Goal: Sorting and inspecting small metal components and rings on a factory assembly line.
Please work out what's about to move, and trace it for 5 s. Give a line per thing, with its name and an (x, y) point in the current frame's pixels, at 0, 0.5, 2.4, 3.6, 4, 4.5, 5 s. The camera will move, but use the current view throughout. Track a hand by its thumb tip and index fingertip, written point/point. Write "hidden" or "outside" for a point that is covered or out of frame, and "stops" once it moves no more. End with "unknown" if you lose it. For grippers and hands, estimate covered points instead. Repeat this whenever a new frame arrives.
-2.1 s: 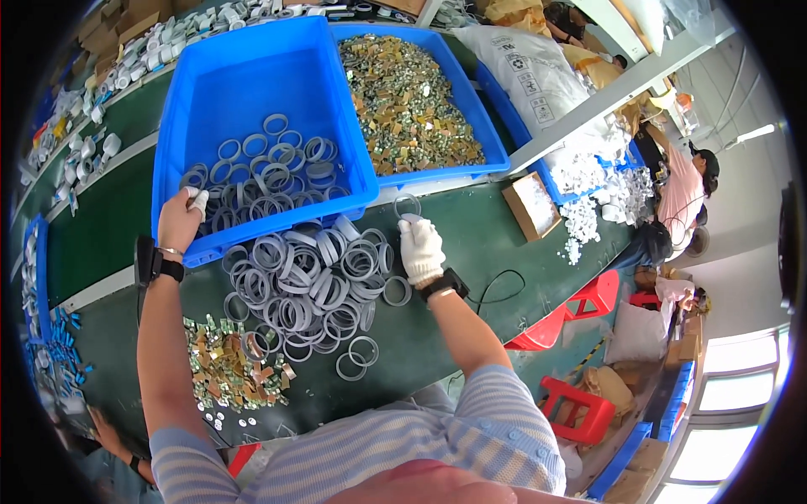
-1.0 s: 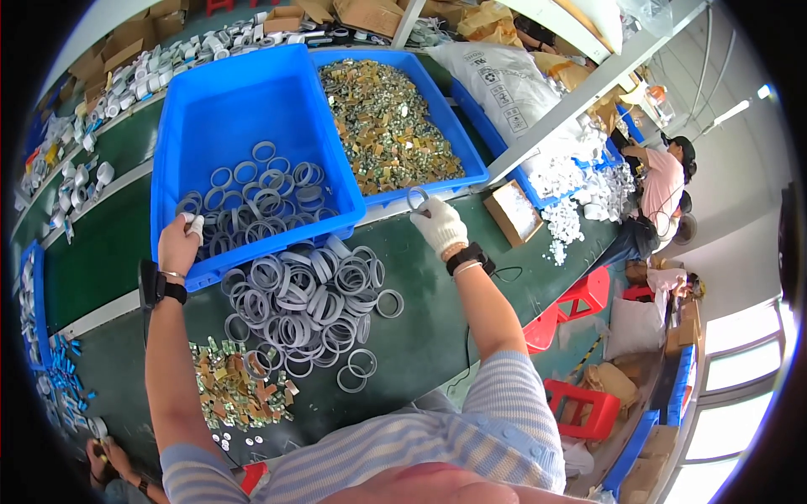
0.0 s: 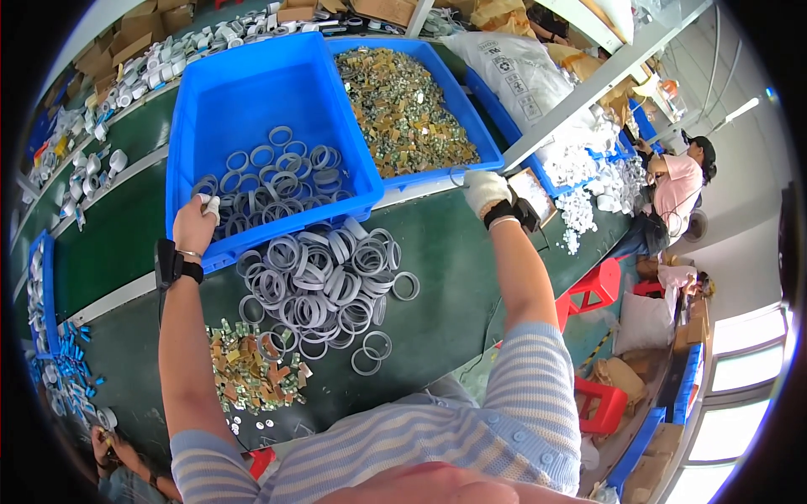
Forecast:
grey plastic ring: (270, 346) (270, 346) (273, 338) (300, 343) (301, 346) (301, 346) hidden
left hand: (213, 202)/(208, 201) (216, 199)/(213, 199) (263, 386)/(251, 377) (287, 368)/(272, 350) (220, 423)/(193, 414) (436, 171)/(408, 151) (413, 167)/(388, 127)
right hand: (474, 170)/(478, 170) (557, 70)/(561, 77) (291, 360)/(288, 355) (307, 374)/(303, 362) (424, 212)/(426, 203) (450, 151)/(454, 131) (441, 158)/(445, 119)

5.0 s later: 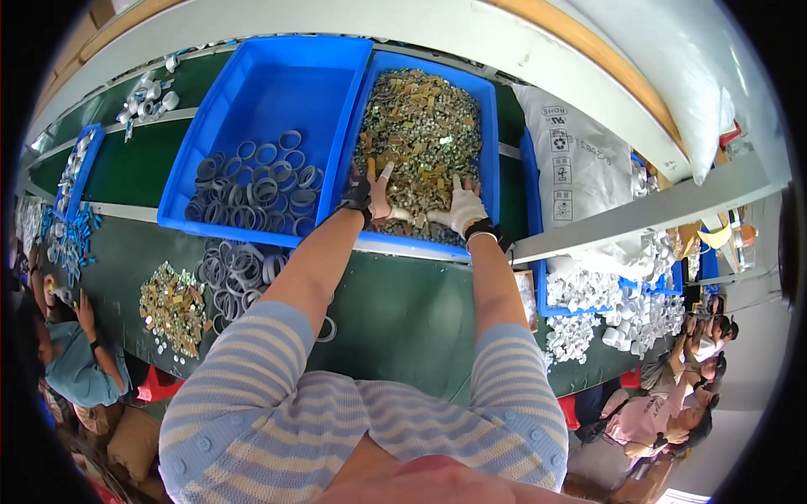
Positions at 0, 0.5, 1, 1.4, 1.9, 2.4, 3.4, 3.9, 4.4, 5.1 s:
handful of small circuit boards: (419, 195) (393, 177) (401, 167) (438, 169) (361, 219) (164, 319) (172, 314) hidden hidden hidden
left hand: (399, 214)/(390, 162) (390, 151)/(376, 137) (398, 139)/(393, 135) (454, 157)/(446, 140) (373, 232)/(350, 201) (147, 313)/(134, 307) (202, 353)/(184, 335) (189, 337)/(175, 322) (175, 352)/(163, 336) (188, 370)/(181, 350)
right hand: (432, 216)/(460, 174) (404, 158)/(414, 154) (395, 152)/(410, 151) (467, 157)/(444, 146) (402, 210)/(358, 185) (157, 292)/(151, 294) (169, 257)/(170, 266) (168, 263)/(163, 274) (379, 258)/(388, 253) (338, 256)/(343, 245)

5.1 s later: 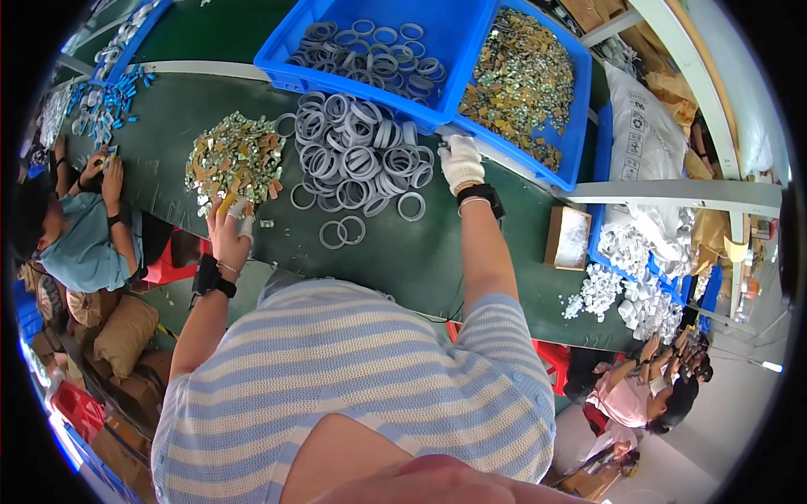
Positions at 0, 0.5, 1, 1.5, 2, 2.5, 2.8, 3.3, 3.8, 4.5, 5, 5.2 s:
white water bottle with lavender lid: hidden hidden hidden hidden hidden hidden hidden hidden hidden outside (200, 197) (195, 203)
left hand: (238, 229)/(238, 204) (238, 235)/(235, 214) (236, 244)/(234, 224) (266, 233)/(266, 213) (267, 198)/(270, 180) (231, 236)/(223, 219) (203, 258)/(191, 247) (202, 292)/(195, 287) (206, 270)/(182, 259) (75, 261)/(67, 243) (74, 343)/(50, 304) (96, 325)/(71, 289)
right hand: (441, 148)/(448, 140) (441, 153)/(449, 147) (445, 140)/(442, 140) (352, 129)/(351, 123) (469, 176)/(480, 175) (476, 175)/(492, 178) (479, 170)/(493, 173) (366, 146)/(375, 146) unknown

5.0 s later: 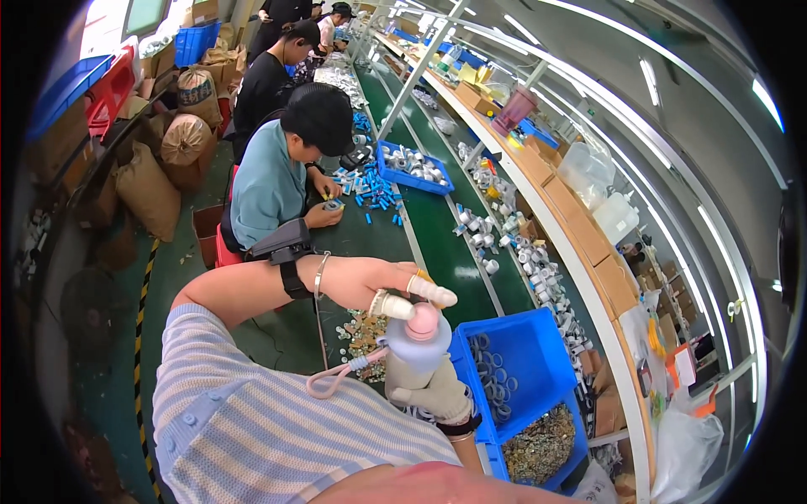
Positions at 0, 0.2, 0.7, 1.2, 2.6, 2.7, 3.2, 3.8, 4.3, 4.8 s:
white water bottle with lavender lid: (415, 357) (411, 355) (409, 346) (405, 348) (454, 373) (455, 371) (460, 370) (459, 366) (443, 373) (416, 343)
pink straw cap: (422, 320) (417, 320) (412, 308) (399, 293) (319, 284) (319, 285) (322, 291) (319, 294) (345, 279) (400, 278)
left hand: (411, 319)/(447, 306) (403, 332)/(438, 318) (403, 321)/(419, 275) (404, 311)/(412, 288) (305, 278)/(309, 278) (305, 280)/(308, 280) (308, 287)/(313, 283) (304, 292)/(310, 285) (330, 277)/(333, 271) (379, 293)/(383, 262)
right hand: (394, 397)/(402, 350) (394, 397)/(395, 354) (380, 346)/(399, 324) (386, 374)/(414, 337) (493, 358)/(486, 320) (493, 358)/(487, 318) (505, 355)/(494, 310) (499, 352)/(488, 307) (482, 354)/(465, 318) (397, 362)/(443, 325)

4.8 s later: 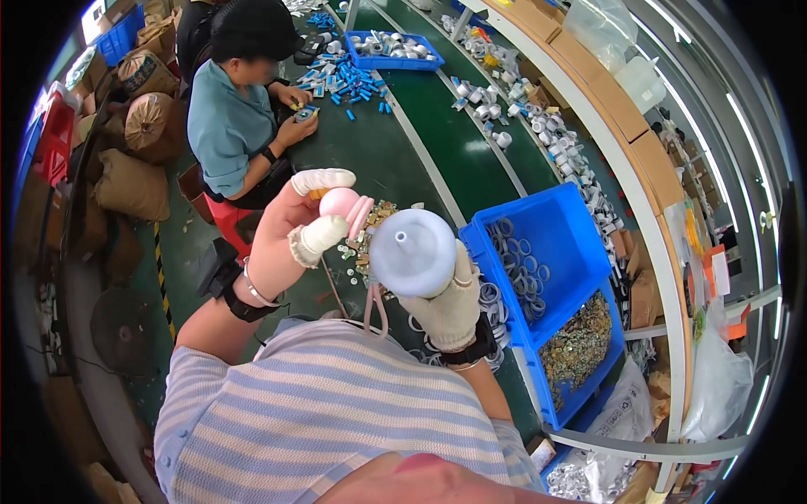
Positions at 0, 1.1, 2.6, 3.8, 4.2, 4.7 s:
white water bottle with lavender lid: (419, 262) (409, 264) (723, 218) stops
pink straw cap: (344, 209) (420, 248) (773, 200) (758, 197) stops
left hand: (335, 228)/(338, 178) (380, 258)/(396, 217) (316, 224)/(324, 212) (373, 248)/(380, 240) (487, 301)/(501, 295) (500, 336)/(505, 329)
right hand: (400, 291)/(447, 236) (396, 294)/(441, 244) (710, 208)/(728, 229) (641, 285)/(632, 279) (503, 291)/(510, 275) (506, 309)/(491, 287)

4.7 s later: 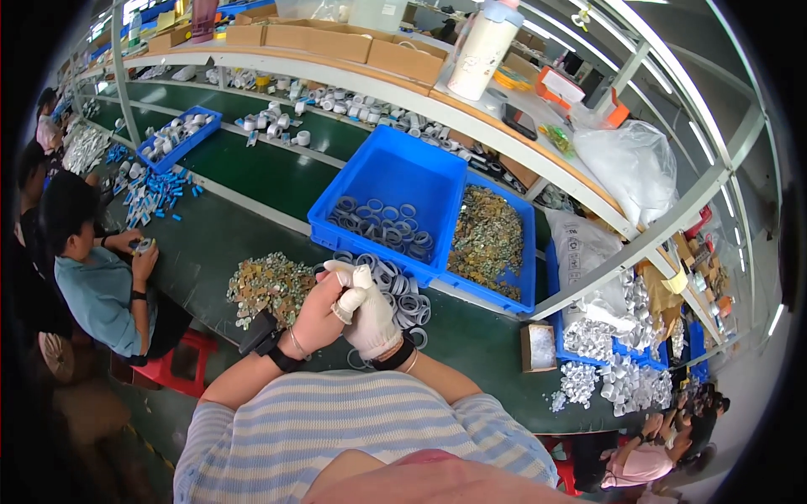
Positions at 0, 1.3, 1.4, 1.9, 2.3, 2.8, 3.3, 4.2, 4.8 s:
left hand: (360, 295)/(363, 285) (286, 364)/(287, 352) (289, 364)/(290, 352) (332, 365)/(336, 350) (331, 361)/(335, 345) stops
right hand: (353, 271)/(329, 265) (518, 381)/(529, 382) (514, 387)/(525, 389) (466, 397)/(484, 394) (464, 393)/(478, 386) (468, 388)/(481, 379) stops

